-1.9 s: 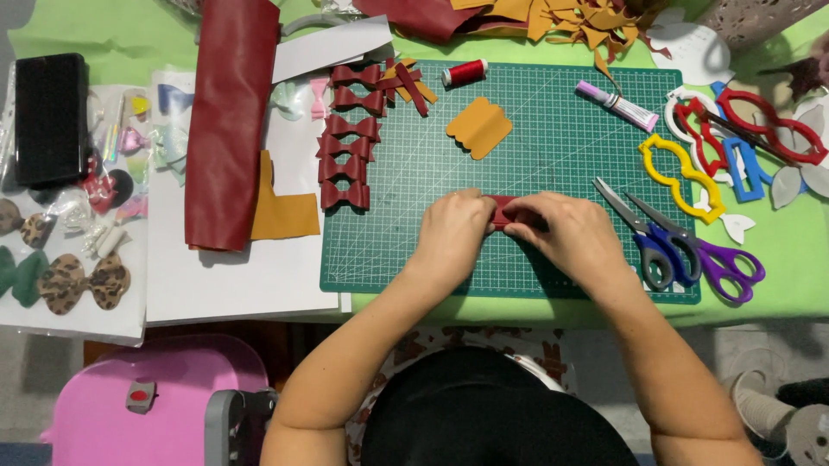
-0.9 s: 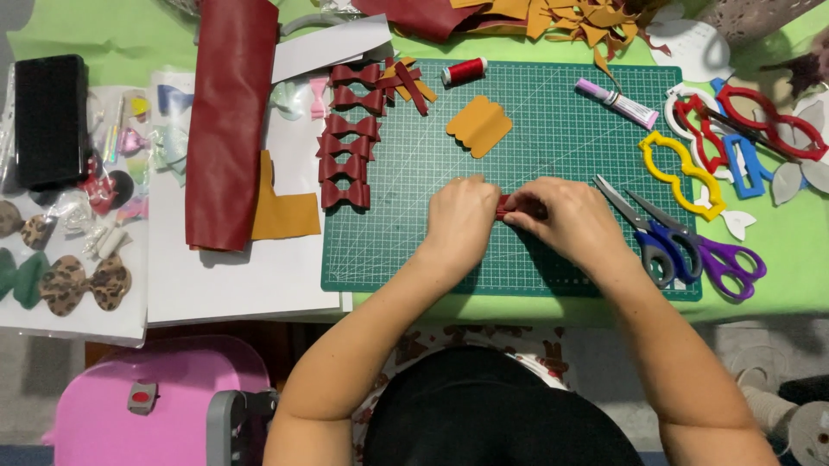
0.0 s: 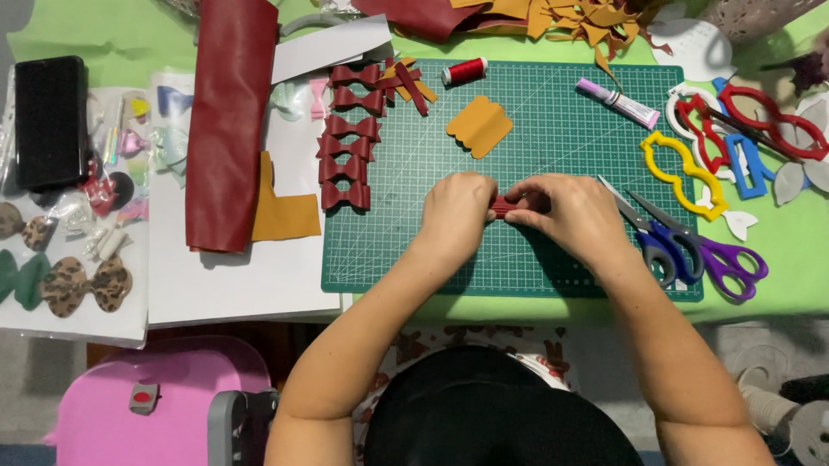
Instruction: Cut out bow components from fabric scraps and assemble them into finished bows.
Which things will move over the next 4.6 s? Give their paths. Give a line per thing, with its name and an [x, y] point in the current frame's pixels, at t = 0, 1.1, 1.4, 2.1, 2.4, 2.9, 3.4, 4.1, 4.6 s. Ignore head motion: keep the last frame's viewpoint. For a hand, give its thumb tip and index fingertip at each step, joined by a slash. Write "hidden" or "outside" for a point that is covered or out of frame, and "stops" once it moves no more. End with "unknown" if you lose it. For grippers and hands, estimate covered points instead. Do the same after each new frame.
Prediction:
burgundy leather bow piece with mustard backing: [501, 207] [502, 214] [505, 216] [514, 224] [513, 223] [510, 229] [507, 216] [507, 219] [502, 221]
left hand: [491, 217]/[483, 211] [497, 221]/[494, 213] [497, 221]/[495, 216] [501, 218]/[499, 216] [501, 220]/[498, 213] [497, 213]/[497, 214] [493, 212]/[488, 208] [496, 218]/[490, 209] [490, 234]/[489, 210]
right hand: [510, 218]/[511, 199] [508, 228]/[515, 210] [509, 231]/[514, 212] [564, 240]/[572, 223] [550, 226]/[558, 201] [515, 208]/[512, 211] [618, 204]/[606, 212] [605, 222]/[596, 233] [509, 241]/[510, 235]

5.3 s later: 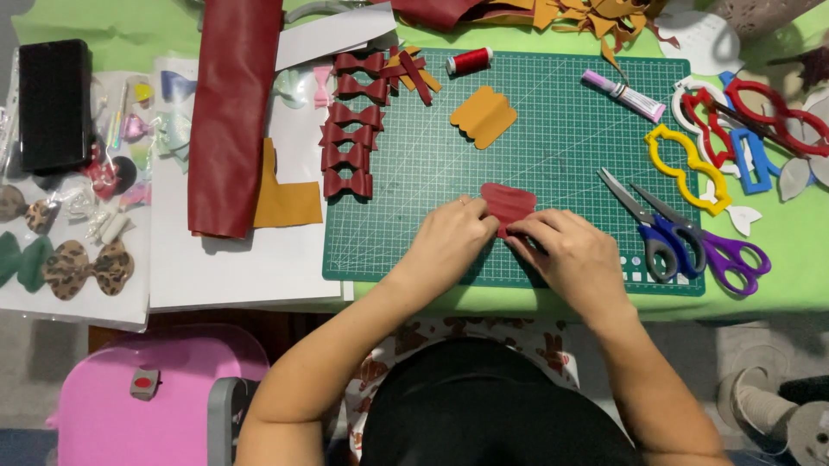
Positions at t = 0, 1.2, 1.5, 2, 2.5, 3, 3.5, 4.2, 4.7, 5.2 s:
left hand: [478, 224]/[480, 234] [485, 221]/[489, 231] [487, 221]/[487, 233] [488, 222]/[488, 233] [494, 216]/[496, 228] [500, 223]/[492, 223] [502, 226]/[498, 219] [501, 220]/[496, 221] [499, 211]/[498, 220] [502, 222]/[493, 216]
right hand: [515, 238]/[516, 231] [523, 234]/[522, 227] [520, 235]/[521, 222] [520, 234]/[522, 221] [522, 230]/[526, 219] [524, 229]/[527, 217] [523, 227]/[527, 209] [524, 227]/[526, 212] [523, 224]/[529, 215] [524, 225]/[527, 203]

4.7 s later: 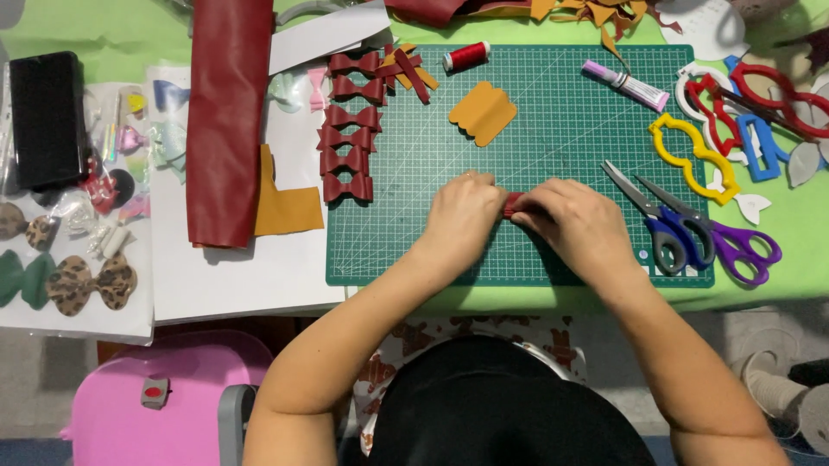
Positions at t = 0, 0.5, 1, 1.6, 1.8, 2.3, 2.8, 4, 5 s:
burgundy leather bow piece with mustard backing: [512, 205] [508, 205] [507, 208] [508, 211] [511, 213] [510, 214] [509, 221] [533, 70] [547, 103]
spool of red thread: [468, 56] [468, 56] [468, 56] [468, 56] [468, 56] [468, 56] [468, 56] [451, 61] [379, 161]
left hand: [491, 205]/[491, 214] [495, 216]/[486, 211] [495, 214]/[490, 207] [499, 219]/[499, 209] [501, 214]/[497, 215] [498, 216]/[494, 216] [493, 217]/[487, 222] [520, 93]/[529, 81] [535, 120]/[535, 111]
right hand: [516, 218]/[522, 208] [516, 218]/[519, 197] [517, 219]/[520, 201] [512, 224]/[518, 206] [511, 225]/[517, 207] [506, 230]/[517, 207] [592, 148]/[601, 125] [543, 76]/[539, 85] [654, 183]/[653, 190]

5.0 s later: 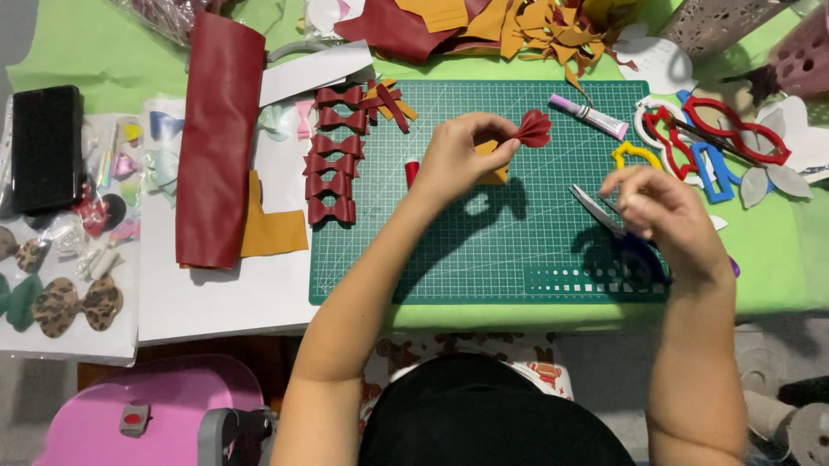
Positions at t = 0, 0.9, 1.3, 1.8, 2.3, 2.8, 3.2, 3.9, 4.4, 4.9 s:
burgundy leather bow piece with mustard backing: [528, 129] [532, 146] [535, 172] [529, 170] [521, 161] [527, 173] [537, 193] [530, 183] [527, 182] [525, 196]
left hand: [518, 144]/[518, 136] [517, 154]/[515, 145] [517, 171]/[512, 164] [513, 168]/[511, 160] [507, 166]/[505, 153] [508, 174]/[507, 167] [507, 190]/[519, 177] [509, 176]/[514, 169] [493, 177]/[510, 168] [494, 183]/[514, 176]
right hand: [628, 201]/[627, 207] [523, 200]/[527, 198] [523, 138]/[528, 138] [527, 222]/[517, 220] [509, 225]/[504, 221] [507, 218]/[498, 233] [535, 103]/[524, 124] [518, 118]/[525, 113] [523, 132]/[528, 133] [511, 182]/[522, 172]

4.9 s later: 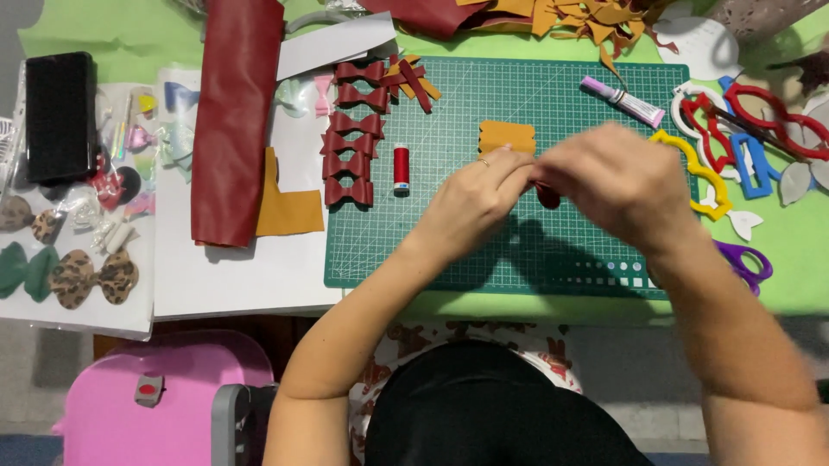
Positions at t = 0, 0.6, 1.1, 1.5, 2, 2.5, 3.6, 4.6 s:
burgundy leather bow piece with mustard backing: [545, 190] [550, 181] [536, 153] [540, 158] [545, 173] [525, 135] [525, 208] [509, 218]
left hand: [512, 176]/[534, 169] [526, 176]/[529, 169] [518, 161]/[519, 154] [522, 167]/[527, 157] [521, 174]/[526, 162] [512, 151]/[515, 141] [522, 205]/[526, 206] [489, 205]/[490, 208]
right hand: [531, 176]/[544, 165] [540, 138]/[542, 128] [527, 188]/[531, 183] [533, 144]/[534, 135] [532, 140]/[541, 130] [531, 176]/[531, 171] [526, 198]/[525, 192] [520, 216]/[523, 210]

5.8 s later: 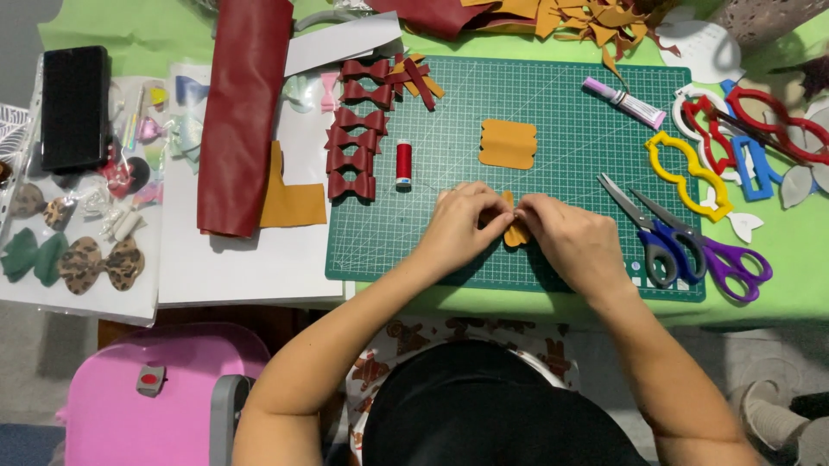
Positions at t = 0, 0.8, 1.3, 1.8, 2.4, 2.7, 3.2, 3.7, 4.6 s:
right hand: [522, 211]/[526, 207] [513, 220]/[529, 204] [514, 218]/[519, 207] [522, 216]/[536, 212] [513, 218]/[518, 213] [511, 219]/[511, 216] stops

